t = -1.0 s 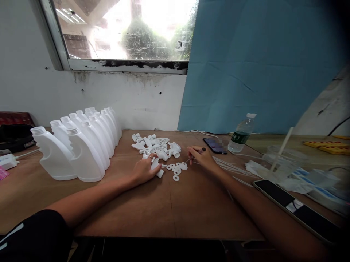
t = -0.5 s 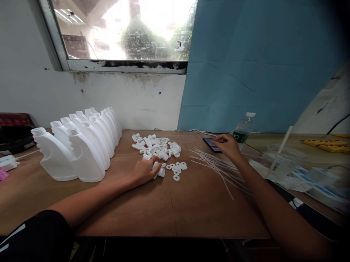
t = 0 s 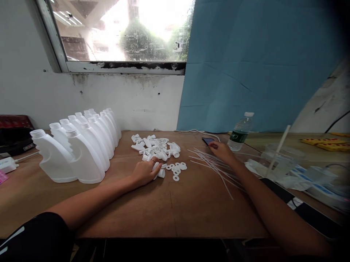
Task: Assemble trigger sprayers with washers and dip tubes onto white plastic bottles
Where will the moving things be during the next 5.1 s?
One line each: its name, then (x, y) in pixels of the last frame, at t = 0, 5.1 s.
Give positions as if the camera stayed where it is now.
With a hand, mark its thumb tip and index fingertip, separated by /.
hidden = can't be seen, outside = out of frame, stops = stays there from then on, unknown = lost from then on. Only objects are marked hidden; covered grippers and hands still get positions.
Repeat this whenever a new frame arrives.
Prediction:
left hand: (161, 165)/(159, 162) (163, 183)/(164, 165)
right hand: (211, 147)/(208, 146) (189, 209)/(184, 209)

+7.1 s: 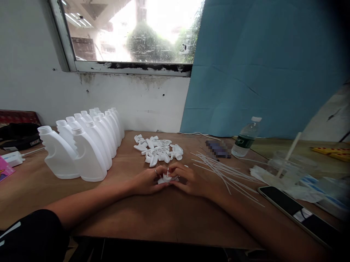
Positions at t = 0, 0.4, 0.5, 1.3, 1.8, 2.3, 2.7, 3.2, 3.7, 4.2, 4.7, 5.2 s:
white plastic bottle: (90, 158) (90, 158) (90, 158) (90, 158) (90, 158) (90, 158) (90, 158) (90, 158) (90, 158) (90, 158) (100, 154) (109, 162)
white trigger sprayer: (166, 179) (167, 180) (167, 179) (167, 180) (167, 179) (167, 179) (168, 180) (166, 181) (167, 172) (201, 140) (208, 139) (209, 142)
thin dip tube: hidden hidden hidden (220, 174) (221, 162) (205, 133) (178, 137) (157, 144) (138, 134) (180, 108) (180, 116) (180, 136)
left hand: (168, 188)/(168, 175) (167, 186)/(167, 178) (167, 186)/(168, 179) (162, 184)/(169, 176) (163, 185)/(168, 171) (164, 185)/(170, 176) (164, 186)/(172, 174) (164, 185)/(168, 179) (168, 178)/(164, 170) unknown
right hand: (173, 182)/(171, 179) (170, 185)/(167, 179) (170, 185)/(167, 180) (207, 163)/(208, 165) (209, 143)/(206, 139) (180, 157)/(181, 161) (168, 168)/(172, 174) (165, 172)/(173, 177) (170, 178)/(171, 171) (203, 143)/(204, 143) (212, 138)/(207, 136) (213, 138)/(209, 138)

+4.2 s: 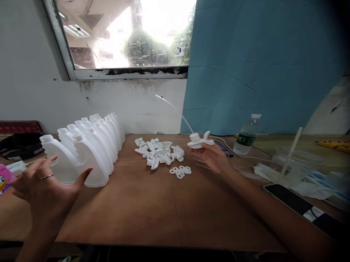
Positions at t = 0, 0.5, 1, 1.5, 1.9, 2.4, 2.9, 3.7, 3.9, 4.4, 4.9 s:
white plastic bottle: (91, 162) (101, 160) (110, 168) (149, 168) (145, 168) (146, 169) (149, 184) (148, 186) stops
white trigger sprayer: (200, 141) (208, 139) (209, 142) (220, 139) (220, 140) (220, 141) (186, 164) stops
thin dip tube: (178, 111) (178, 118) (180, 137) (191, 129) (192, 134) (192, 140) hidden hidden hidden hidden hidden
right hand: (202, 144)/(204, 143) (212, 138)/(206, 137) (213, 138)/(208, 139) (223, 138)/(222, 136) (221, 140)/(223, 138) (221, 141)/(223, 140) (183, 165)/(184, 158) (181, 169)/(183, 161) (181, 169)/(182, 160) (181, 168)/(183, 161) (180, 166)/(183, 160)

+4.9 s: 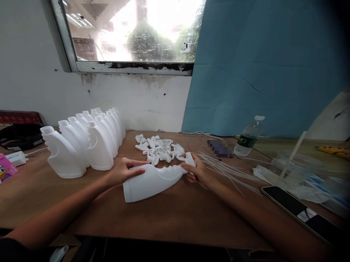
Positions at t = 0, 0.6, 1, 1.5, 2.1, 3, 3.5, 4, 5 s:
white plastic bottle: (150, 183) (152, 180) (154, 182) (158, 183) (176, 123) (177, 127) stops
white trigger sprayer: (189, 162) (192, 155) (194, 158) (197, 154) (175, 105) (180, 111) stops
white trigger sprayer: hidden hidden hidden hidden (180, 152) (182, 152) (182, 151) (169, 175) (168, 178)
white ring washer: hidden hidden hidden hidden hidden (188, 170) (187, 163) (177, 168) (170, 171)
left hand: (145, 170)/(149, 163) (146, 166)/(150, 163) (147, 169)/(151, 166) (148, 171)/(156, 168) (179, 132)/(172, 124) (182, 153)/(186, 146) (179, 153)/(185, 146) (168, 178)/(173, 166) (168, 183)/(170, 176)
right hand: (181, 163)/(184, 158) (188, 169)/(180, 153) (186, 170)/(179, 156) (188, 163)/(181, 148) (196, 153)/(196, 149) (188, 172)/(184, 168) (188, 165)/(185, 163) (178, 169)/(175, 164) (173, 181)/(171, 177)

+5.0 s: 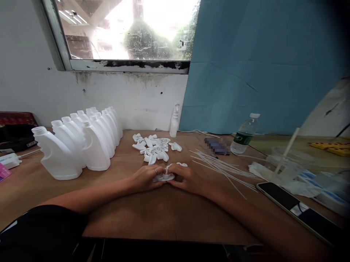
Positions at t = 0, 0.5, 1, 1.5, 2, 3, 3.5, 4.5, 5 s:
white trigger sprayer: (165, 177) (166, 175) (166, 175) (166, 176) (166, 177) (165, 175) (164, 177) (166, 178) (194, 146)
thin dip tube: hidden hidden hidden (224, 129) (216, 135) (179, 137) (171, 136) (175, 157) (184, 149)
left hand: (165, 182)/(167, 175) (163, 181)/(165, 172) (162, 180)/(167, 172) (161, 182)/(168, 173) (161, 181)/(169, 175) (162, 182)/(168, 168) (162, 182)/(167, 170) (108, 140)/(88, 126) (108, 145)/(92, 134)
right hand: (170, 180)/(168, 176) (186, 158)/(185, 160) unknown

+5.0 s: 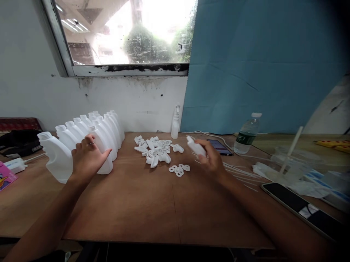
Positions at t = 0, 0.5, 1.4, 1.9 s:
white plastic bottle: (101, 151) (142, 159) (142, 161) (143, 163)
white trigger sprayer: (196, 148) (225, 135) (222, 140) (182, 159)
thin dip tube: (185, 150) (193, 142) (192, 150) hidden
left hand: (111, 148)/(95, 138) (148, 169)/(156, 161) (149, 171)/(158, 161) (149, 173)/(159, 164)
right hand: (198, 155)/(195, 144) (224, 137)/(222, 135) (220, 142)/(218, 140) (176, 165)/(176, 156)

